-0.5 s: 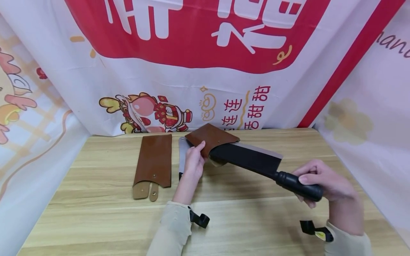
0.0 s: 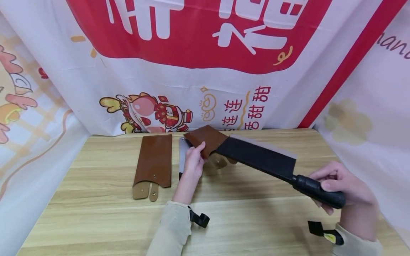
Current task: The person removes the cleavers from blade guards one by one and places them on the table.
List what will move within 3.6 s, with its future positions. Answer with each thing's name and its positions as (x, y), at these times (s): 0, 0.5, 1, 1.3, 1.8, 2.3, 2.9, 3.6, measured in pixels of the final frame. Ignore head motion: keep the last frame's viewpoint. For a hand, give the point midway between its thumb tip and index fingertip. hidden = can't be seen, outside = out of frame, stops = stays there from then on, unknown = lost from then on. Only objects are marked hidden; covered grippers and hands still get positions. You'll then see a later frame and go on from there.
brown leather blade guard: (208, 139) (219, 142) (226, 145) (228, 147) (230, 151) (228, 153) (229, 155) (228, 157)
black cleaver: (274, 166) (288, 145) (278, 142) (274, 144) (268, 148) (265, 150) (265, 153) (264, 157)
left hand: (200, 141) (207, 141) (215, 142) (218, 144) (219, 148) (218, 149) (219, 152) (219, 156)
right hand: (308, 187) (310, 171) (290, 163) (281, 161) (271, 160) (268, 162) (268, 164) (263, 173)

